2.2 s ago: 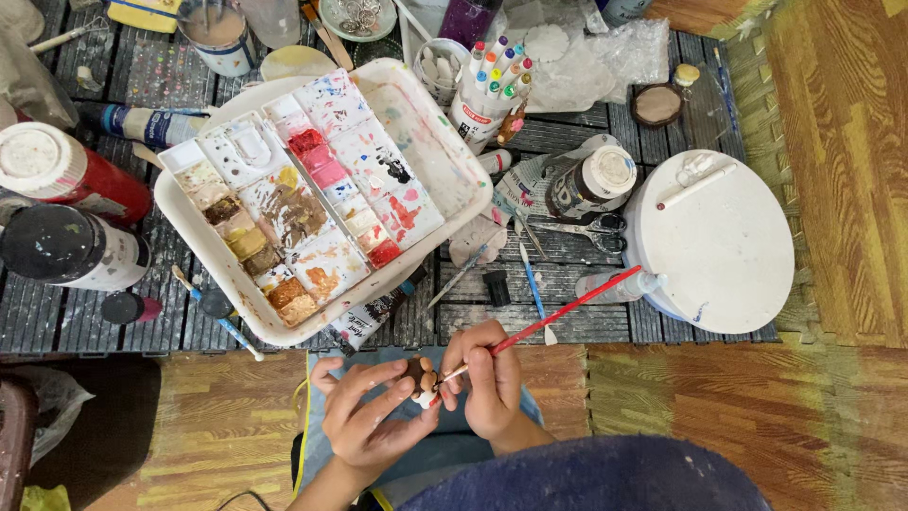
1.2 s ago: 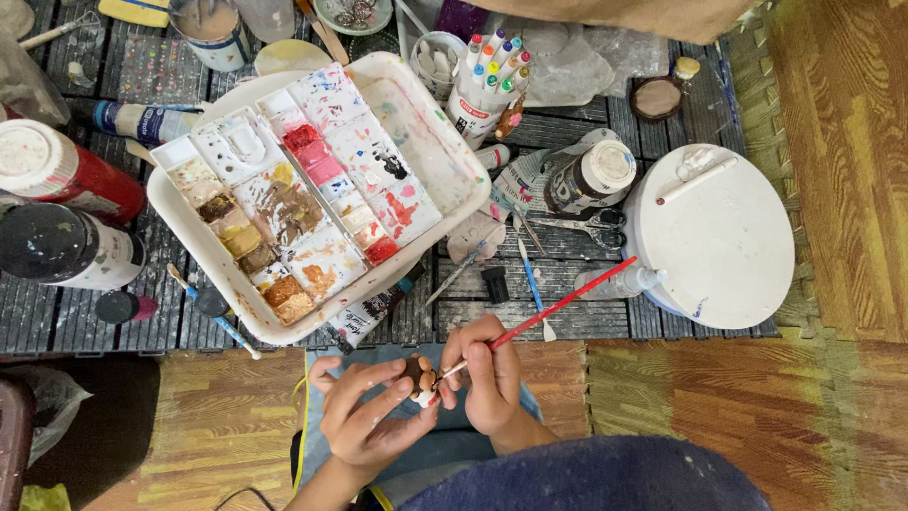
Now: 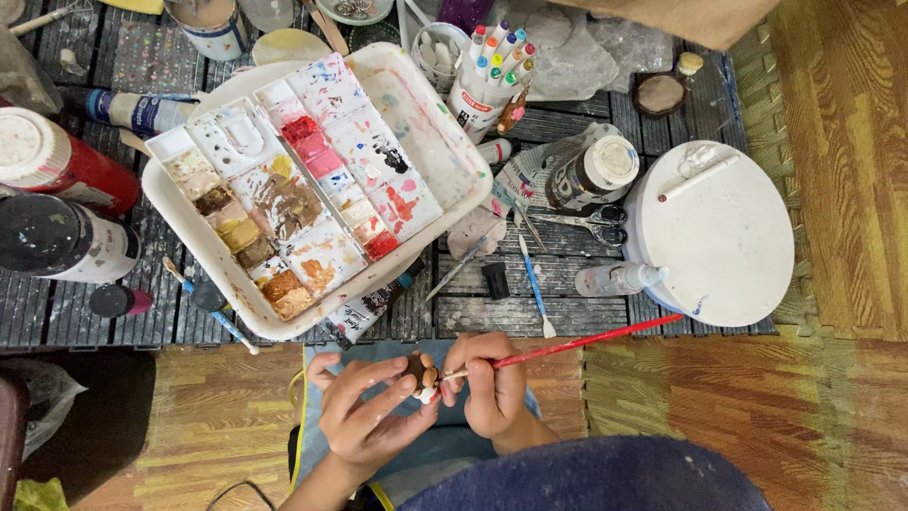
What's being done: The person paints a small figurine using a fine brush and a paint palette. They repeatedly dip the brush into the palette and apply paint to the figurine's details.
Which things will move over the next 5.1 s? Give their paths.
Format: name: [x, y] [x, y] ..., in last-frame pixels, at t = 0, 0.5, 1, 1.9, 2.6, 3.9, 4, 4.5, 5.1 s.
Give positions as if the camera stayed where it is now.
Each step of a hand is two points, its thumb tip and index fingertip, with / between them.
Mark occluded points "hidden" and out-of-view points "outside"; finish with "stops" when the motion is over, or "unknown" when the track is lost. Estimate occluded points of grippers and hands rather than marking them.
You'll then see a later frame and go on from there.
small figurine with white hood and red bow: [423, 378] [424, 378] [424, 378] [425, 379] [407, 367] [371, 357] [365, 353] [358, 353] [348, 355]
red-handled fine paintbrush: [559, 346] [555, 329] [557, 333] [545, 315] [496, 399] [576, 387] [577, 368] [520, 226] [461, 148]
left hand: [435, 394]/[411, 380] [435, 394]/[412, 380] [436, 394]/[412, 381] [436, 397]/[412, 381] [428, 381]/[380, 378] [335, 367]/[392, 329] [323, 347]/[383, 326] [327, 329]/[386, 338] [310, 348]/[360, 325]
right hand: [479, 365]/[463, 365] [486, 353]/[466, 351] [485, 359]/[467, 361] [487, 346]/[468, 351] [472, 380]/[464, 370] [532, 352]/[498, 337] [530, 332]/[506, 323] [462, 234]/[466, 236] [410, 158]/[420, 157]

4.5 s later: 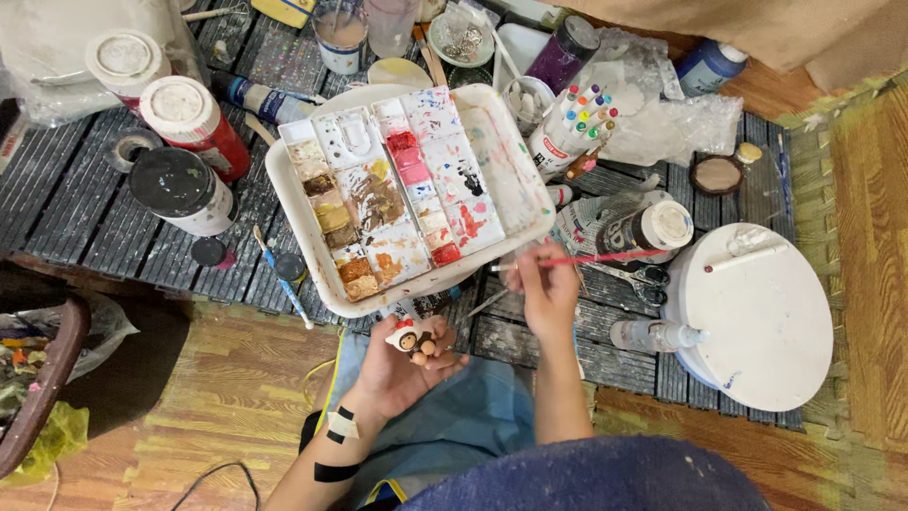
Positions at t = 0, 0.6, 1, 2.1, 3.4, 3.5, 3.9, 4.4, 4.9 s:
small figurine with white hood and red bow: [411, 341] [401, 341] [401, 342] [405, 353] [440, 371] [442, 375] [445, 375] [448, 379] [450, 390]
red-handled fine paintbrush: [579, 260] [539, 180] [548, 191] [547, 199] [561, 352] [563, 354] [565, 356] [573, 370] [572, 382]
left hand: [390, 312]/[438, 334] [373, 326]/[416, 318] [379, 332]/[410, 322] [391, 326]/[419, 333] [426, 335]/[461, 355] [428, 340]/[467, 357] [428, 340]/[465, 358] [429, 346]/[465, 364] [431, 358]/[464, 375]
right hand: [523, 256]/[526, 259] [492, 180]/[500, 180] [499, 188]/[503, 191] [498, 195]/[511, 199] [517, 356]/[503, 361] [516, 360]/[502, 362] [524, 363]/[502, 369] [528, 369]/[512, 372] [521, 382]/[511, 378]

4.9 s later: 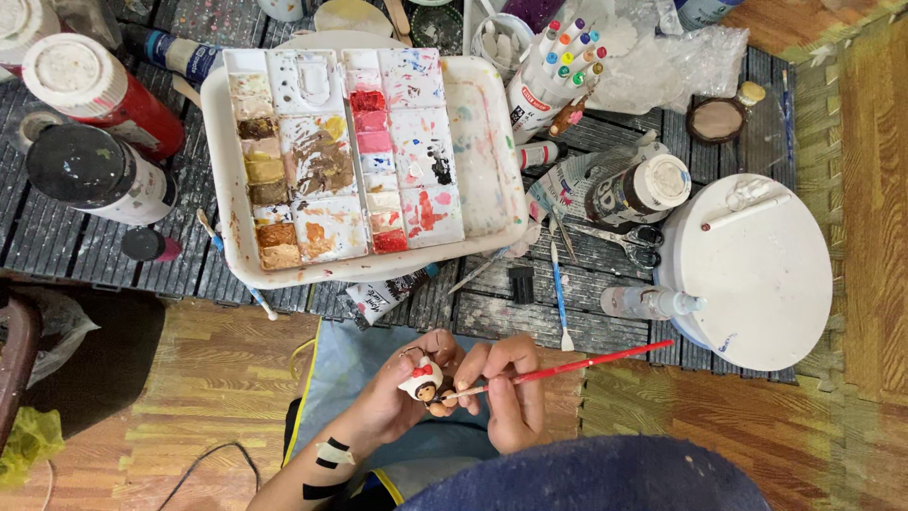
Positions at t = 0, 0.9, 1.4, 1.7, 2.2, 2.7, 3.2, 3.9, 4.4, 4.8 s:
small figurine with white hood and red bow: [427, 386] [378, 354] [351, 345] [356, 343] [365, 339] [413, 357] [422, 370] [435, 378] stops
red-handled fine paintbrush: [558, 370] [583, 253] [525, 209] [509, 225] [565, 258] [549, 381] [572, 379] [582, 377] stops
left hand: [402, 355]/[443, 366] [338, 351]/[379, 336] [309, 345]/[353, 328] [312, 345]/[355, 328] [324, 338]/[365, 322] [427, 388]/[374, 352] [441, 394]/[382, 390] [450, 403]/[396, 397] stops
right hand: [503, 374]/[493, 368] [507, 229]/[512, 231] [478, 188]/[478, 182] [468, 198]/[470, 191] [506, 223]/[503, 222] [514, 375]/[495, 366] [515, 379]/[494, 369] [514, 381]/[496, 377] [516, 378]/[494, 371] [519, 376]/[496, 368]

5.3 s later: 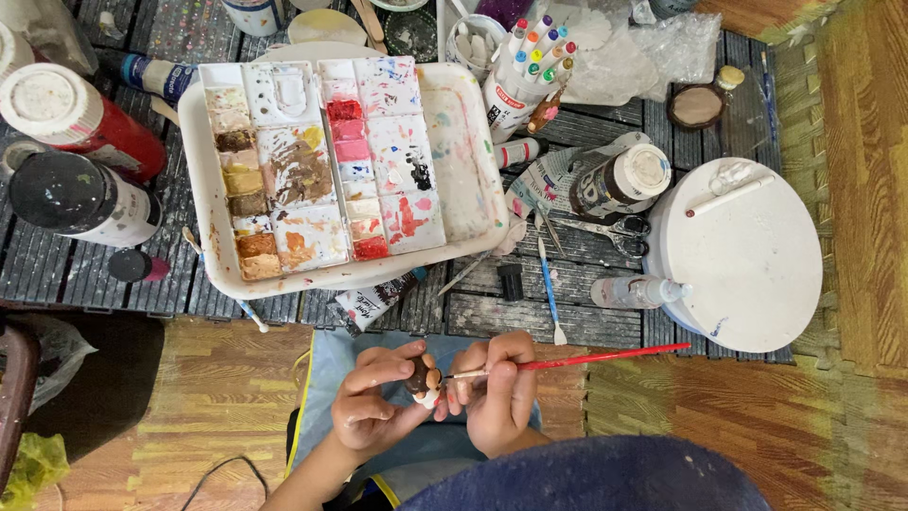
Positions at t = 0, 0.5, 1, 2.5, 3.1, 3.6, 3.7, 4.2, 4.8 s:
small figurine with white hood and red bow: [424, 380] [424, 381] [423, 382] [423, 382] [405, 352] [418, 360] stops
red-handled fine paintbrush: [565, 362] [569, 375] [568, 375] [561, 348] [568, 360] [554, 352] [559, 347] [541, 329] [541, 329]
left hand: [442, 401]/[388, 400] [442, 403]/[387, 402] [439, 401]/[386, 402] [446, 406]/[377, 399] [373, 366]/[401, 326] [389, 368]/[422, 326] [389, 370]/[425, 323] [379, 361]/[433, 335] [381, 356]/[433, 336]
right hand: [510, 367]/[488, 366] [501, 384]/[481, 377] [497, 379]/[478, 375] [517, 359]/[491, 360] [522, 376]/[503, 366] [476, 372]/[472, 367] [477, 368]/[472, 366] [452, 358]/[448, 360] [454, 354]/[448, 356]

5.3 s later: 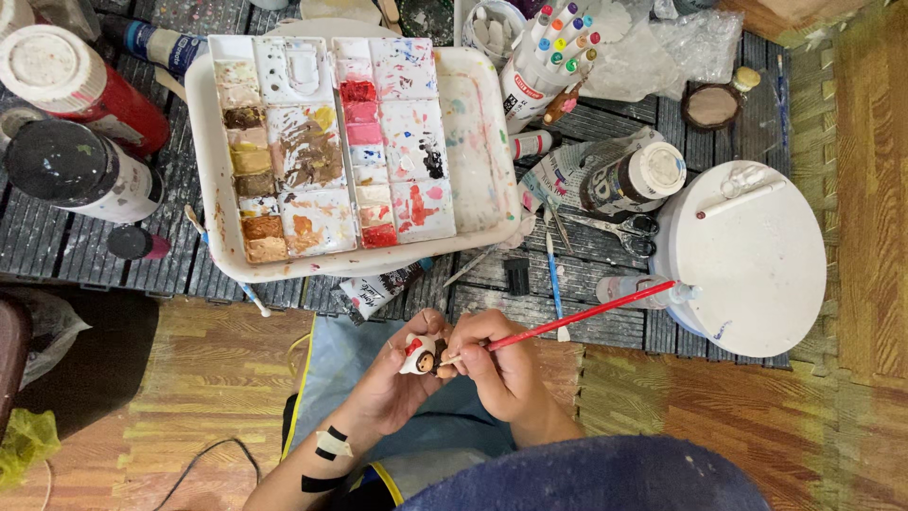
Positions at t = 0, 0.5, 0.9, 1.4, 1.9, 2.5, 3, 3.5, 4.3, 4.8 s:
red-handled fine paintbrush: [556, 324] [556, 316] [556, 313] [555, 315] [560, 319] [553, 382] [552, 379] stops
left hand: [393, 342]/[440, 329] [393, 344]/[440, 328] [395, 350]/[439, 330] [394, 351]/[438, 330] [393, 355]/[450, 327] [424, 397]/[408, 313] [423, 402]/[410, 324] stops
right hand: [467, 347]/[460, 349] [469, 339]/[462, 341] [472, 342]/[463, 345] [471, 341]/[462, 346] [489, 346]/[476, 346] [500, 373]/[509, 363] [494, 370]/[502, 362] [486, 369]/[494, 363] stops

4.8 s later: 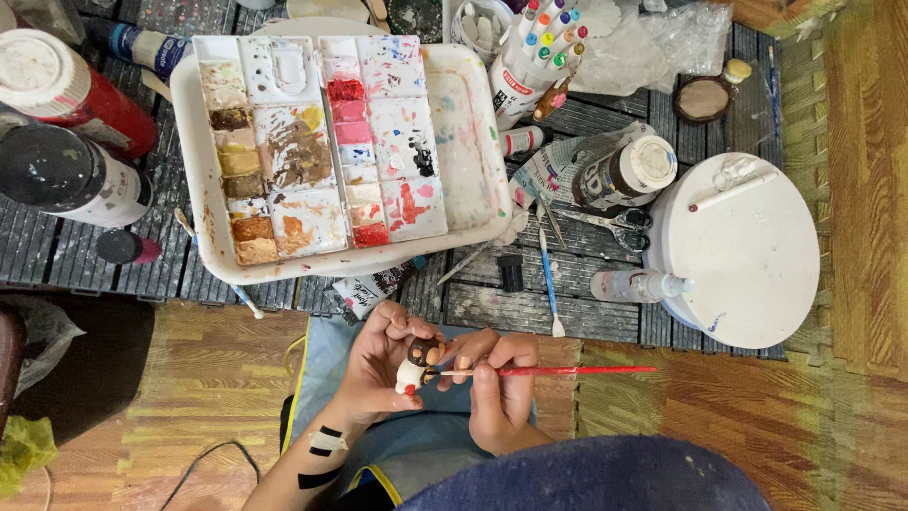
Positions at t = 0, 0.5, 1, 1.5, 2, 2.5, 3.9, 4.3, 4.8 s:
small figurine with white hood and red bow: [417, 366] [415, 366] [419, 362] [419, 362] [418, 362] [418, 362] [403, 344] [373, 322] [369, 329]
red-handled fine paintbrush: [546, 370] [566, 372] [548, 385] [547, 385] [545, 379] [546, 379] [559, 368] [586, 338] [557, 334]
left hand: [418, 403]/[406, 329] [409, 398]/[411, 322] [412, 396]/[413, 322] [414, 398]/[409, 328] [413, 395]/[406, 329] [414, 396]/[406, 329] [384, 368]/[395, 316] [345, 309]/[398, 296] [348, 294]/[397, 309]
right hand: [481, 364]/[488, 359] [503, 371]/[513, 361] [479, 375]/[494, 371] [478, 375]/[492, 370] [479, 370]/[490, 368] [479, 369]/[491, 368] [510, 360]/[516, 357] [541, 314]/[545, 310] [494, 306]/[497, 298]

